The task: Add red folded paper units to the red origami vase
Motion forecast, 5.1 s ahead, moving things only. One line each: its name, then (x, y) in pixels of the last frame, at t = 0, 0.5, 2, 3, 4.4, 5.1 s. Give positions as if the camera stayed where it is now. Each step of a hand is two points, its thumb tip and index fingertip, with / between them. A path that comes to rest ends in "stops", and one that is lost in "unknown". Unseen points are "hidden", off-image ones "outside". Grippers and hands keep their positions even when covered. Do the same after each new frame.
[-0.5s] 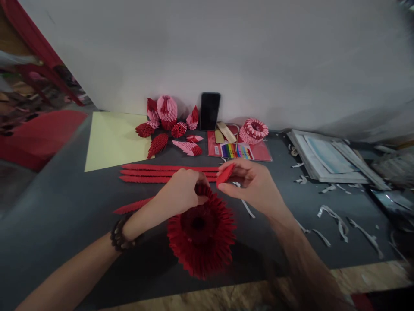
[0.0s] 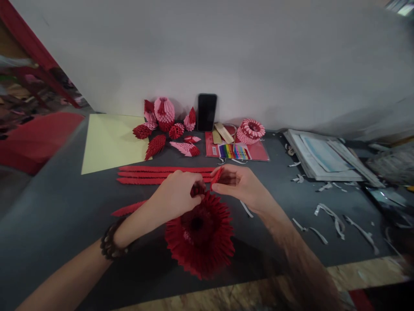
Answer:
small stack of red paper units: (217, 176) (215, 174) (211, 178) (214, 178) (236, 177) (234, 178)
left hand: (203, 195)/(204, 192) (205, 197)/(203, 192) (203, 198)/(204, 192) (206, 199)/(205, 193) (207, 203)/(209, 191) (205, 196)/(203, 192)
right hand: (212, 189)/(212, 177) (212, 181)/(212, 177) (207, 185)/(209, 179) (212, 187)/(210, 177) (215, 179)/(216, 183) (213, 182)/(215, 183)

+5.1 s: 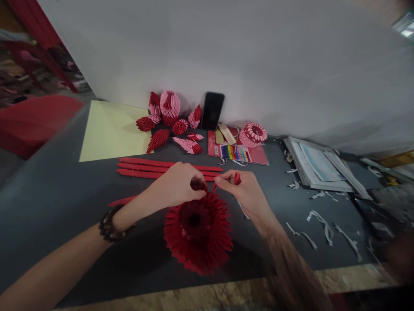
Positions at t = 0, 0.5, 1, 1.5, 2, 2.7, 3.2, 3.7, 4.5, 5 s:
small stack of red paper units: (237, 178) (232, 180) (230, 181) (233, 184) (232, 183) (230, 180) (230, 179) (229, 181) stops
right hand: (215, 180)/(216, 181) (212, 180)/(215, 184) (211, 182)/(211, 183) (212, 186)/(216, 193) (212, 187)/(213, 184) (211, 183)/(217, 188) (211, 182)/(216, 187) (214, 180)/(210, 185) (213, 182)/(209, 182) (214, 180)/(209, 179)

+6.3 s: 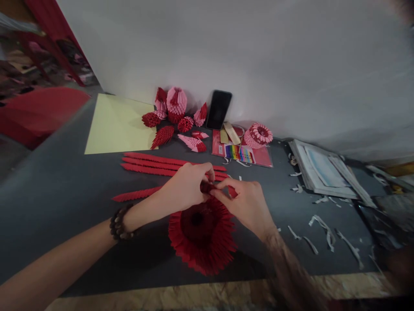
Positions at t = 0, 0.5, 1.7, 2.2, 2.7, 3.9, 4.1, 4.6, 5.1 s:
small stack of red paper units: (232, 191) (235, 189) (220, 178) (219, 176) (228, 180) (225, 183) (225, 186) (226, 188) (234, 173)
left hand: (208, 196)/(212, 184) (211, 195)/(216, 184) (211, 193)/(211, 187) (208, 191)/(209, 190) (208, 190)/(209, 192) (206, 194)/(208, 188) (207, 194)/(207, 192) (209, 196)/(206, 193) (212, 195)/(211, 189)
right hand: (213, 190)/(216, 191) (215, 188)/(217, 190) (217, 180)/(213, 182) (215, 180)/(215, 178) (216, 179)/(215, 181) (212, 185)/(212, 178) (214, 190)/(212, 179) (213, 188)/(212, 184) (233, 174)/(228, 173)

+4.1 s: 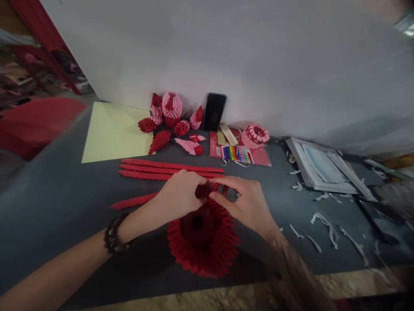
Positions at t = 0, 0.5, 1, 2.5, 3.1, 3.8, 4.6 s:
small stack of red paper units: (223, 189) (224, 191) (231, 176) (233, 184) (232, 187) (232, 191) (229, 179)
right hand: (212, 193)/(209, 182) (211, 192)/(210, 187) (230, 177)/(226, 175) (216, 181)/(217, 183) (215, 178)/(215, 182) (211, 189)/(213, 187) (228, 176)/(220, 180)

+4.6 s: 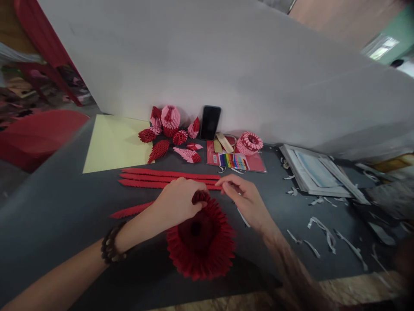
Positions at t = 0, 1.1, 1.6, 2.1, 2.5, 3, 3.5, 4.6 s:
small stack of red paper units: (225, 186) (214, 190) hidden hidden hidden hidden hidden hidden
short strip of nested red paper units: (133, 210) (133, 210) (133, 210) (133, 210) (133, 210) (158, 210) (198, 210) (143, 206)
small stack of red paper units: hidden hidden hidden hidden hidden hidden (227, 208) (246, 183)
right hand: (224, 183)/(216, 187) (214, 187)/(209, 191) (211, 189)/(210, 190) (211, 197)/(210, 195) (212, 197)/(208, 194) (228, 182)/(221, 183) (225, 224)/(220, 193) (248, 182)/(239, 183)

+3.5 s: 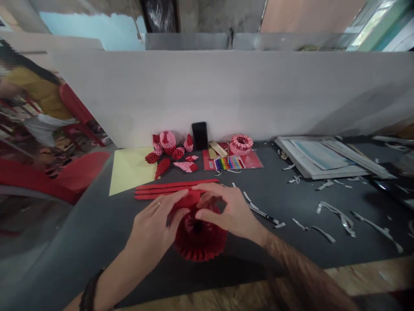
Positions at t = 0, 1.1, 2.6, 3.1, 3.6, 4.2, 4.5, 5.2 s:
short strip of nested red paper units: (183, 203) (153, 213) (148, 215) stops
small stack of red paper units: (202, 198) (220, 177) (228, 197) (229, 194) (206, 184) (204, 186) stops
left hand: (181, 208)/(184, 195) (159, 207)/(163, 200) (191, 200)/(199, 197) (192, 200)/(200, 197) (193, 203)/(197, 199) (195, 204)/(196, 194) stops
right hand: (199, 208)/(195, 187) (221, 177)/(215, 179) (216, 202)/(218, 206) (213, 200)/(217, 200) (205, 186)/(201, 188) (203, 186)/(203, 186) (201, 191)/(202, 190) (203, 189)/(202, 185)

